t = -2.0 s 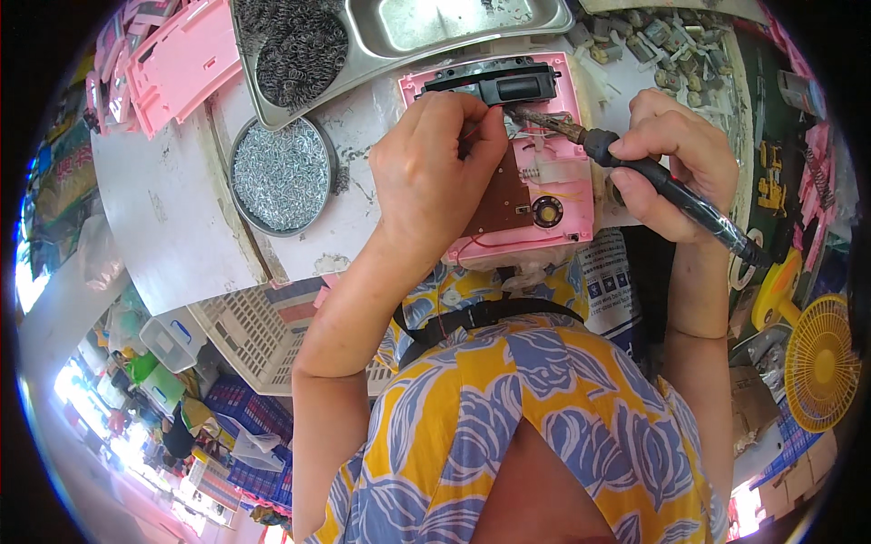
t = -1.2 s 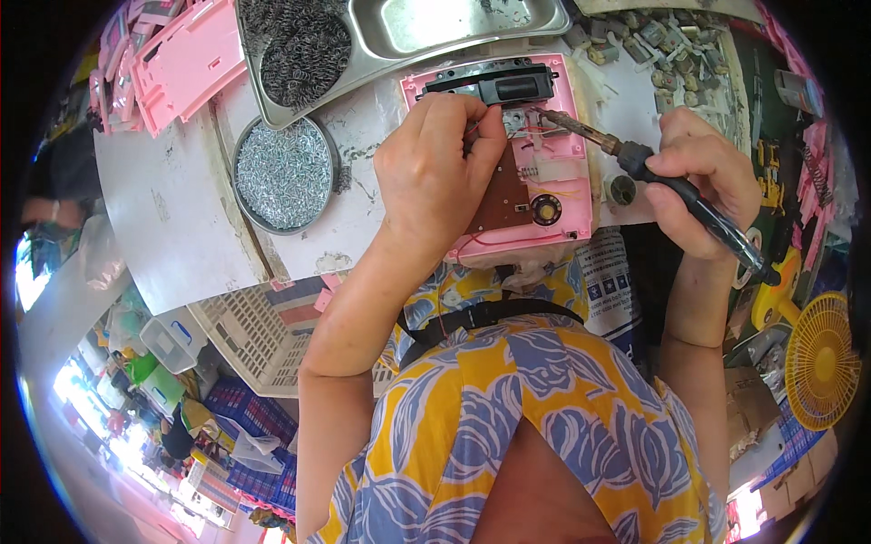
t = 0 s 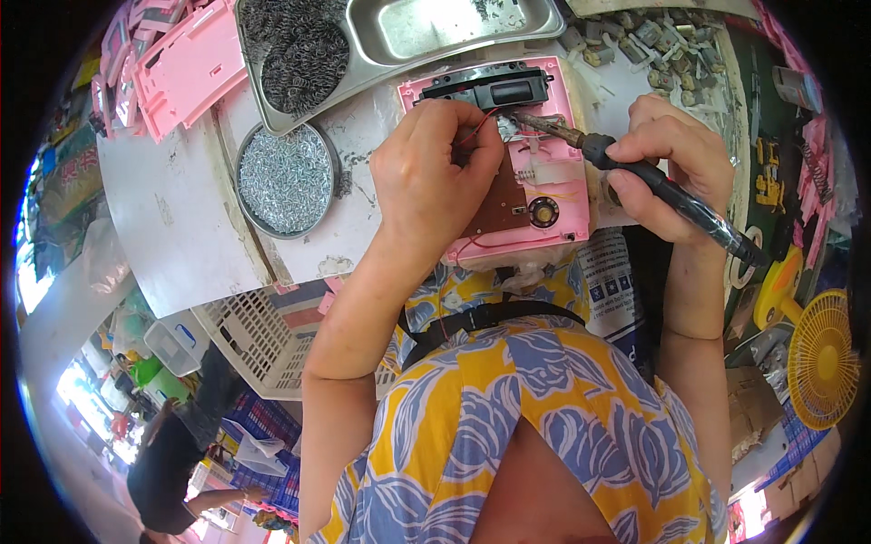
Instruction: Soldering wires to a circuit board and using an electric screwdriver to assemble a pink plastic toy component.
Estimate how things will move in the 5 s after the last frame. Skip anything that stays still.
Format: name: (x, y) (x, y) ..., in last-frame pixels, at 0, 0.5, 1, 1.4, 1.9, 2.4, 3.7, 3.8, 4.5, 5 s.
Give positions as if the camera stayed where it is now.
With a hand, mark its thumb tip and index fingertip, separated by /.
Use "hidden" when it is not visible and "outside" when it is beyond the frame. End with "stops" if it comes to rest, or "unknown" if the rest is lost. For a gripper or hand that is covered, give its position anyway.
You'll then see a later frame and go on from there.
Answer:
black soldering iron: (642, 170) (681, 186) (631, 167) (634, 167) (658, 182) (682, 191) (616, 150) (614, 142) (668, 264) (651, 255)
left hand: (485, 126)/(472, 123) (483, 126)/(473, 122) (487, 127)/(474, 122) (489, 127)/(476, 124) (487, 126)/(474, 124) (485, 138)/(473, 128) (537, 185)/(533, 180) (538, 186)/(533, 181) (535, 193)/(539, 184) (531, 193)/(535, 183)
right hand: (612, 175)/(619, 153) (665, 197)/(676, 174) (600, 172)/(606, 150) (606, 172)/(611, 150) (640, 190)/(647, 169) (666, 200)/(675, 179) (567, 188)/(599, 133) (559, 182)/(595, 125) (663, 270)/(672, 245) (639, 269)/(645, 246)

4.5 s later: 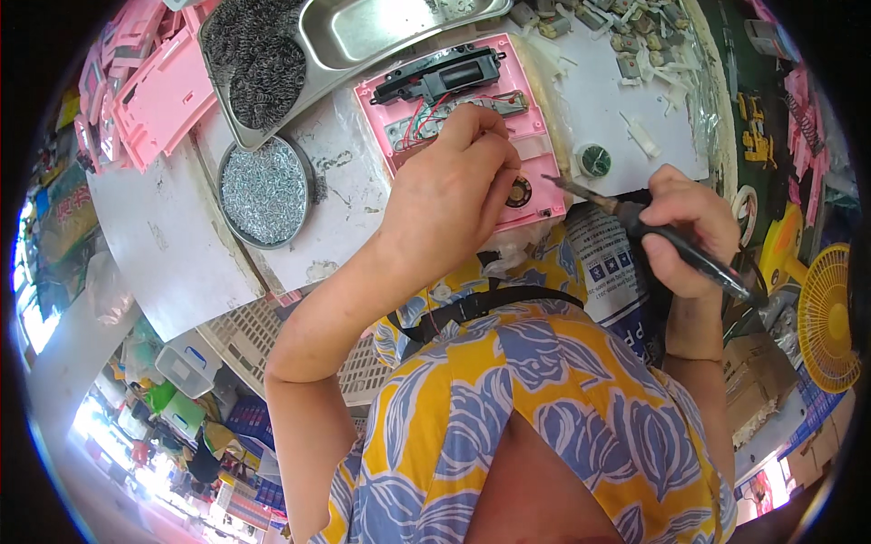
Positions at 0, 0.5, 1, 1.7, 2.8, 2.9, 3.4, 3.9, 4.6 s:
black soldering iron: (653, 230) (633, 223) (642, 226) (679, 196) hidden hidden hidden (721, 140) (660, 217)
left hand: (506, 174)/(508, 164) (502, 175)/(504, 164) (506, 176)/(502, 166) (522, 189)/(519, 163) (548, 106)/(542, 98) (548, 107)/(542, 99) (554, 104)/(545, 94) (511, 157)/(517, 144) (516, 182)/(512, 172)
right hand: (648, 238)/(654, 210) (623, 239)/(626, 215) (628, 240)/(632, 214) (678, 211)/(687, 188) (565, 124)/(554, 93) (568, 119)/(557, 88) (589, 98)/(573, 69) (738, 159)/(736, 137) (651, 232)/(650, 206)

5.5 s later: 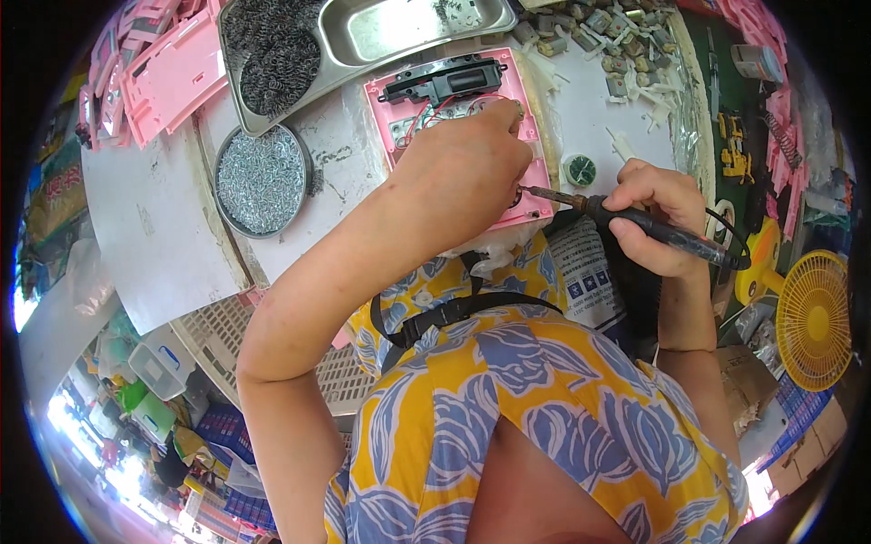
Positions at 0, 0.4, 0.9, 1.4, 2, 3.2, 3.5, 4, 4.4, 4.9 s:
black soldering iron: (627, 218) (652, 216) (810, 207) hidden hidden hidden hidden hidden hidden hidden
left hand: (508, 177)/(506, 165) (503, 179)/(498, 167) (497, 184)/(489, 176) (494, 168)/(488, 160) (499, 147)/(492, 117) (284, 289)/(271, 296) (214, 377)/(210, 389) (327, 477)/(330, 491) (345, 486)/(337, 497) (342, 488)/(345, 504)
right hand: (613, 224)/(612, 201) (648, 221)/(649, 199) (822, 204)/(820, 203) (799, 155)/(796, 155) (652, 30)/(663, 55) (565, 9)/(589, 0) outside/(597, 2) outside/(597, 12) outside/(605, 43) outside/(607, 37)

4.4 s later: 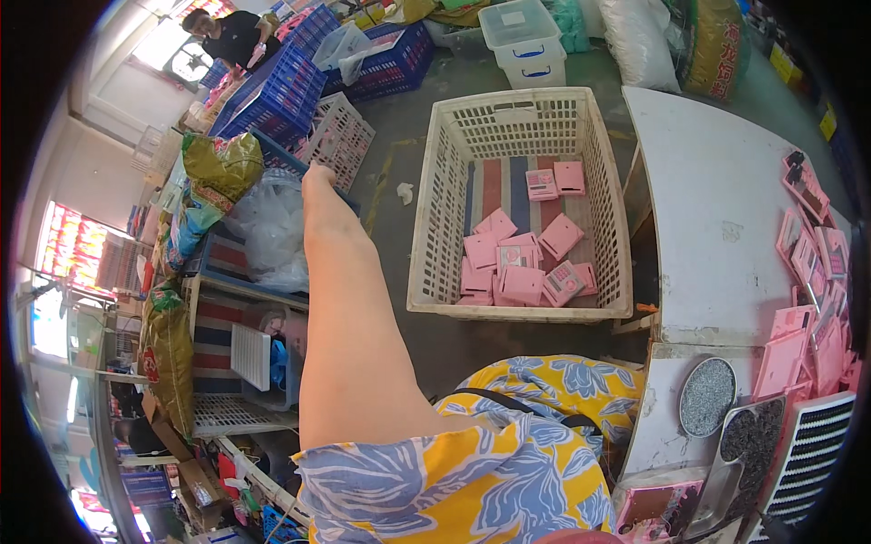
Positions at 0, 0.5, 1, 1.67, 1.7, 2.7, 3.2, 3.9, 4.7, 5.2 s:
left hand: (326, 184)/(313, 163) (326, 180)/(302, 170) (571, 333)/(587, 308) (583, 414)/(608, 410) (584, 414)/(608, 411) (585, 421)/(607, 416) (576, 403)/(605, 405) (635, 514)/(641, 523) (653, 522)/(657, 534) (651, 515)/(655, 537)
right hand: outside outside (660, 540)/(649, 543) (641, 503)/(641, 494) (637, 505)/(638, 496) (626, 511)/(633, 498) outside (641, 531)/(651, 532) (634, 539)/(648, 537) (614, 529)/(626, 530)

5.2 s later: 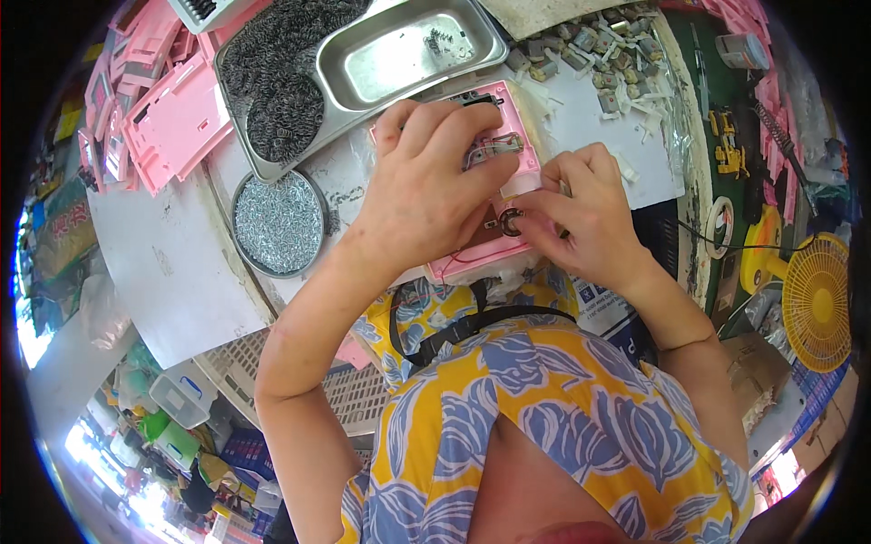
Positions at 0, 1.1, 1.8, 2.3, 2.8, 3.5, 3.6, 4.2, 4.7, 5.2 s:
left hand: (474, 183)/(511, 156) (432, 207)/(467, 172) (489, 233)/(499, 157) (491, 235)/(505, 158) (496, 241)/(505, 148) (509, 234)/(504, 145) (510, 234)/(505, 144) (515, 233)/(515, 149) (495, 241)/(505, 158) (453, 265)/(474, 173)
right hand: (526, 226)/(520, 207) (521, 143)/(538, 141) (526, 134)/(532, 138) (523, 142)/(536, 146) (522, 137)/(530, 141) (519, 139)/(531, 144) (518, 139)/(530, 144) (531, 141)/(528, 140) (527, 136)/(529, 141) (509, 145)/(519, 148)

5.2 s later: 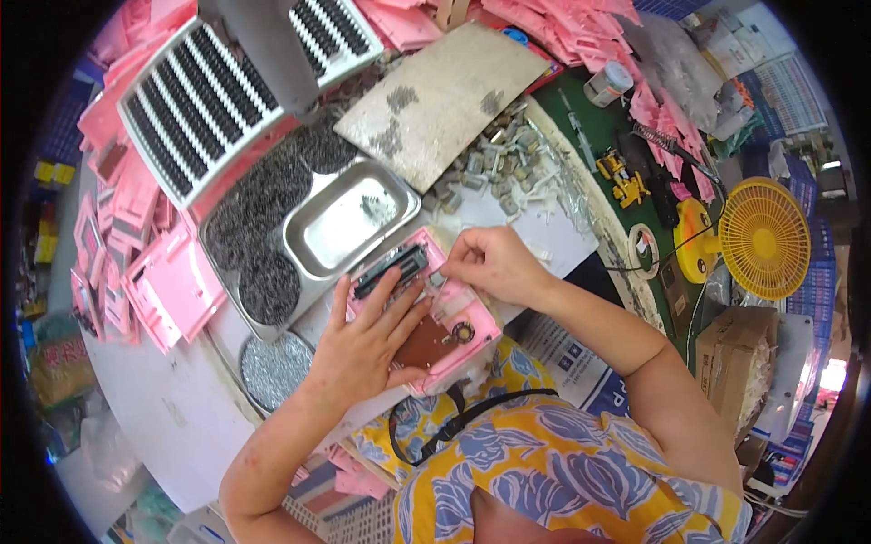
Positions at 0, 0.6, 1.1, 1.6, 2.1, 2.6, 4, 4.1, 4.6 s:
pink plastic cover: hidden hidden hidden (609, 61) (375, 283) (414, 313) stops
gray electric screwdriver: (269, 49) (269, 49) (269, 49) hidden hidden hidden hidden hidden (320, 100)
left hand: (428, 378)/(424, 302) (419, 377)/(422, 313) (418, 387)/(424, 312) (364, 344)/(364, 279) (380, 327)/(300, 284) (427, 364)/(356, 324) (286, 359)/(280, 368) (290, 358)/(284, 367) (341, 352)/(335, 348)
right hand: (444, 272)/(453, 271) outside unknown

